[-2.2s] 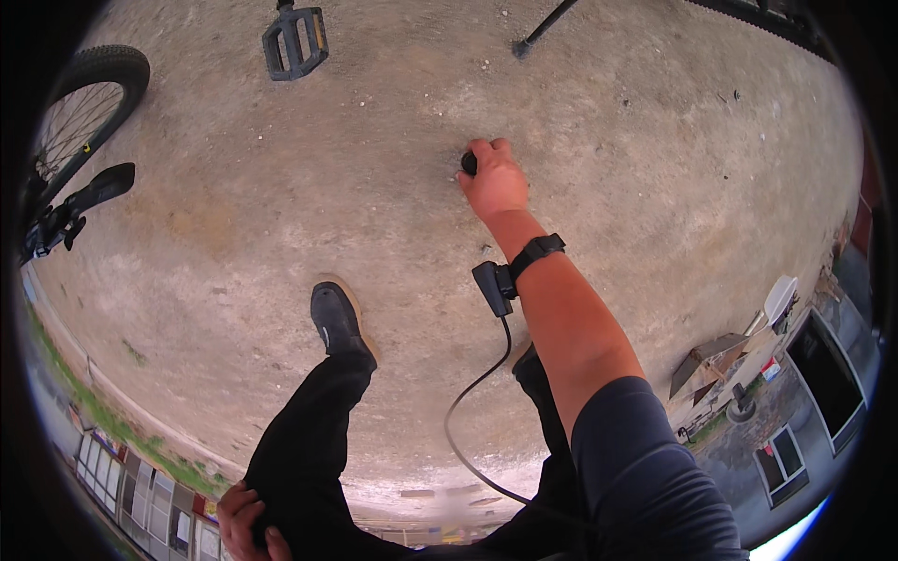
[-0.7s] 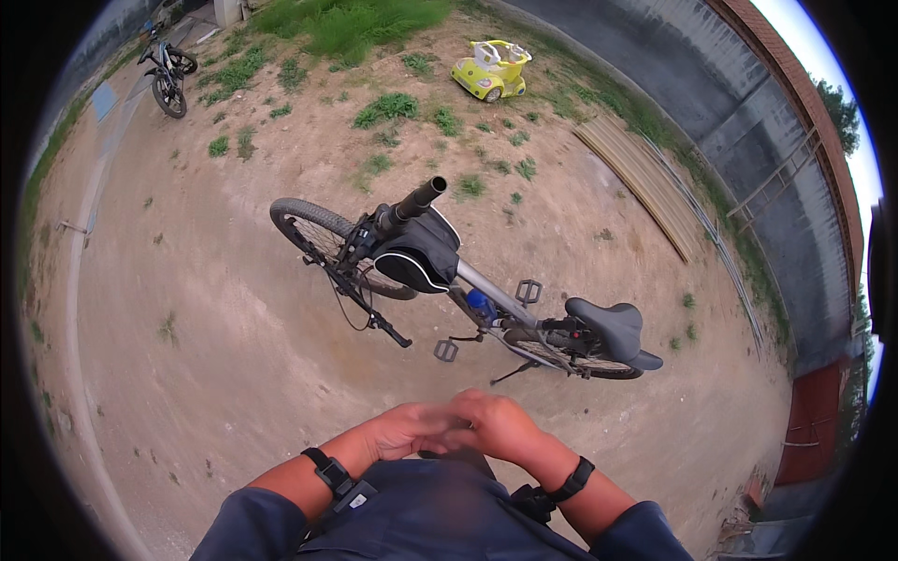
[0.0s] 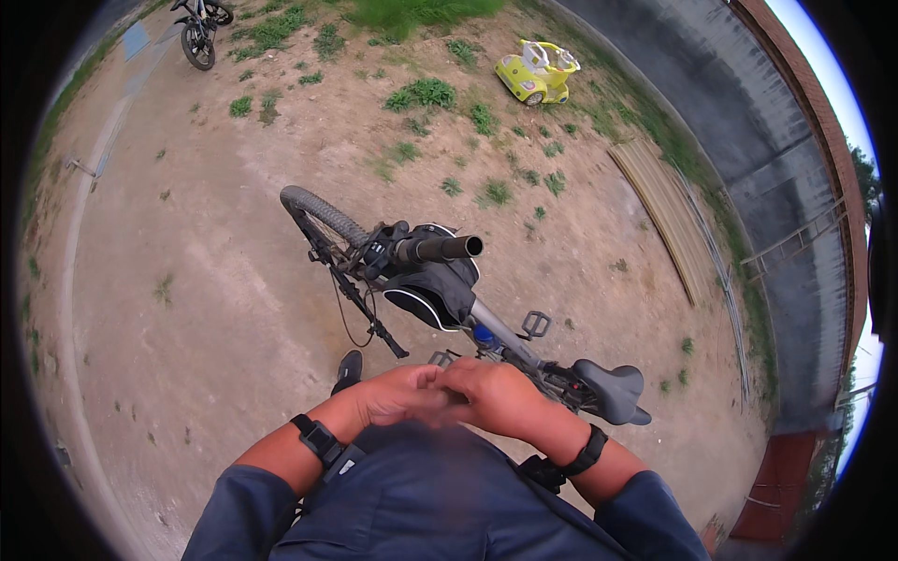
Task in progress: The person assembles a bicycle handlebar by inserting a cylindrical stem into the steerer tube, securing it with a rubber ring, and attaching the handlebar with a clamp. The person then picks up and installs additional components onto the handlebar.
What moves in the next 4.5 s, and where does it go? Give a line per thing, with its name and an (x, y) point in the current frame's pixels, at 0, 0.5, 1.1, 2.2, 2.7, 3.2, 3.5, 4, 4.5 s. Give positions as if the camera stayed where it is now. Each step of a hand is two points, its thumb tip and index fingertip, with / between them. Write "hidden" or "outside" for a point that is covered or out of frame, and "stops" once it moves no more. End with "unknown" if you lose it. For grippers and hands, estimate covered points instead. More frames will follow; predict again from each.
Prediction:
left hand: (442, 393)/(458, 386) (359, 321)/(370, 322) (342, 302)/(351, 303) stops
right hand: (444, 416)/(436, 385) (471, 283)/(471, 253) (477, 294)/(480, 259) (473, 290)/(483, 254) (475, 289)/(488, 259) (462, 293)/(477, 253) (460, 289)/(477, 253) (449, 283)/(472, 247) (474, 286)/(480, 256)

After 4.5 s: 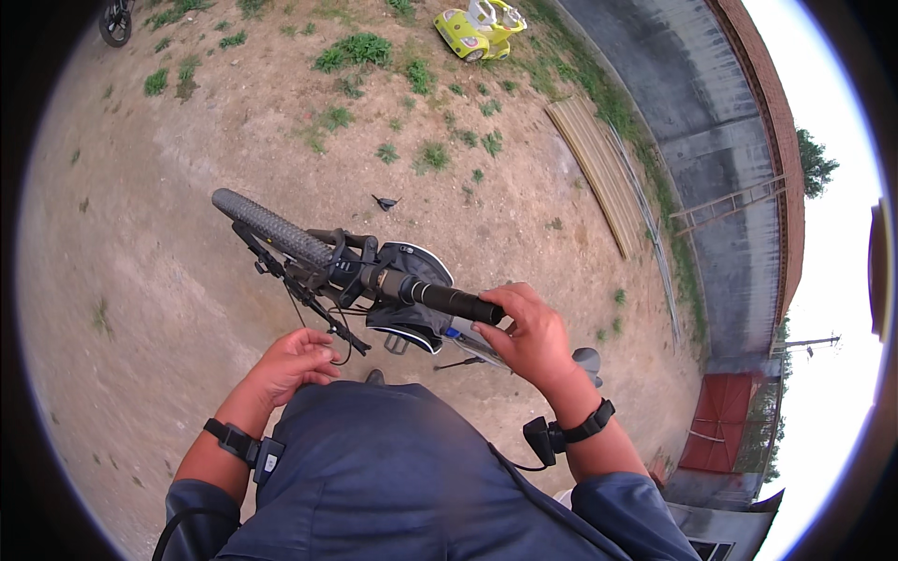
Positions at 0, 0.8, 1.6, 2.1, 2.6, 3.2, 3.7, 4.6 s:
black handlebar with stem and brake levers: (300, 290) (300, 290) (300, 290) (300, 290) (300, 290) (300, 290) (300, 290) (219, 367)
left hand: (328, 351)/(328, 340) (325, 365)/(323, 353) (372, 476)/(360, 470) (383, 514)/(374, 509) (375, 504)/(368, 499) (337, 410)/(326, 404) (322, 324)/(307, 314) (252, 384)/(243, 381)
right hand: (478, 329)/(482, 298) (443, 320)/(453, 286) (465, 374)/(459, 361) (482, 426)/(480, 421) (473, 395)/(468, 379) (457, 339)/(456, 255) (507, 316)/(523, 282) (433, 322)/(437, 287)

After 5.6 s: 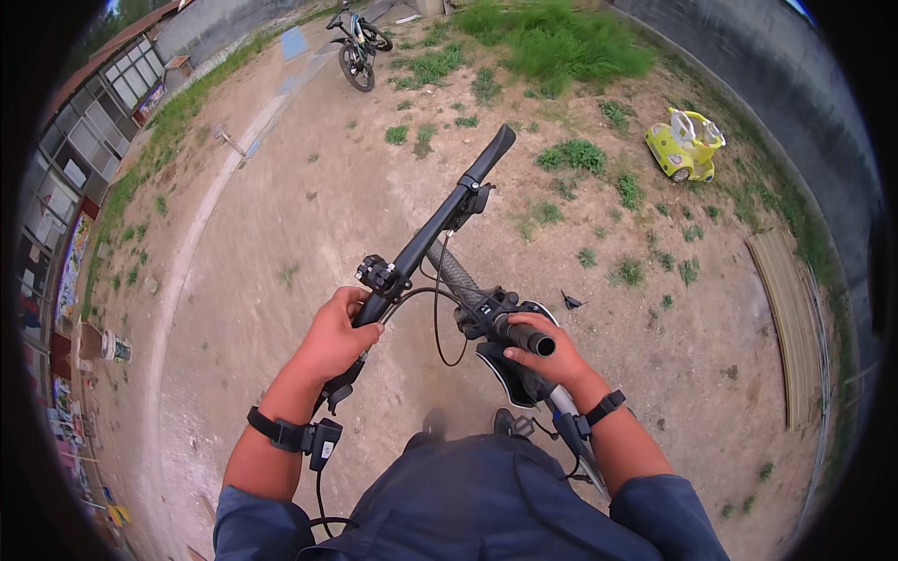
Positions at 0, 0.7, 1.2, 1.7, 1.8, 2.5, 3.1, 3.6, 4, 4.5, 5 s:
black handlebar with stem and brake levers: (393, 280) (492, 311) (510, 310) (514, 302) (513, 300) (510, 298) (507, 296) (500, 303) (494, 305) (496, 309) (495, 316)
left hand: (378, 328)/(369, 301) (459, 357)/(457, 314) (467, 356)/(476, 313) (460, 347)/(480, 303) (459, 345)/(481, 300) (459, 340)/(477, 297) (462, 345)/(465, 301) (479, 337)/(465, 310) (473, 338)/(460, 306) (475, 346)/(458, 308) (480, 353)/(459, 313)
right hand: (507, 355)/(511, 321) (540, 382)/(533, 323) (551, 369)/(532, 326) (545, 368)/(529, 328) (544, 367)/(528, 327) (539, 364)/(524, 327) (541, 356)/(525, 319) (545, 359)/(521, 323) (530, 378)/(530, 316) (525, 370)/(524, 312) (530, 368)/(526, 313)

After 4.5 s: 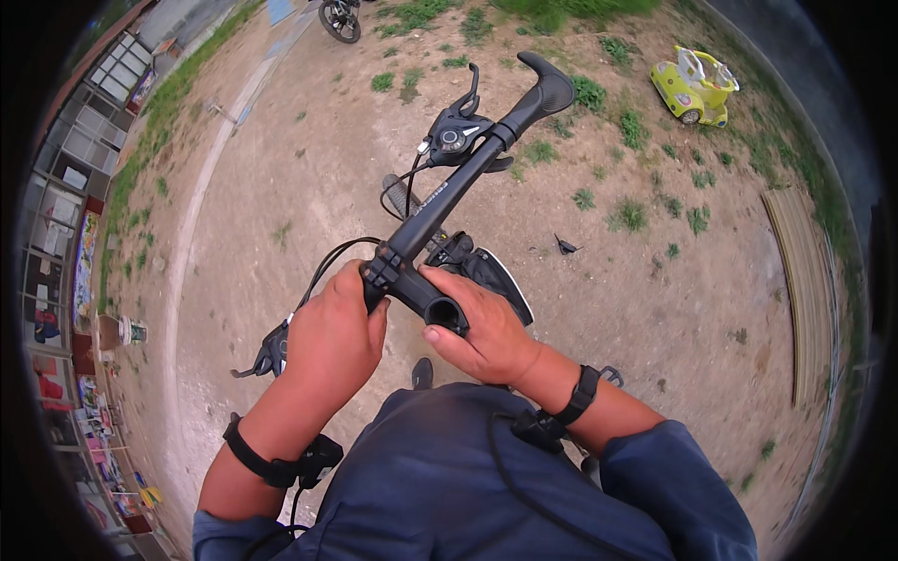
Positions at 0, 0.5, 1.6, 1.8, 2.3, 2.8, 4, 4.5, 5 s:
black handlebar with stem and brake levers: (383, 266) (382, 274) (361, 289) (357, 288) (363, 275) (360, 277) (364, 277) (369, 276) (371, 281)
left hand: (379, 306)/(357, 265) (386, 313)/(360, 271) (400, 303)/(375, 274) (395, 304)/(369, 275) (403, 301)/(376, 258) (397, 302)/(371, 261) (401, 298)/(376, 260) (402, 294)/(384, 266) (405, 298)/(385, 269)
right hand: (427, 337)/(425, 269) (433, 335)/(428, 269) (442, 327)/(430, 287) (435, 324)/(427, 294) (444, 322)/(423, 294) (445, 323)/(424, 295) (447, 314)/(453, 321) (450, 311)/(455, 320) (455, 315)/(459, 321)

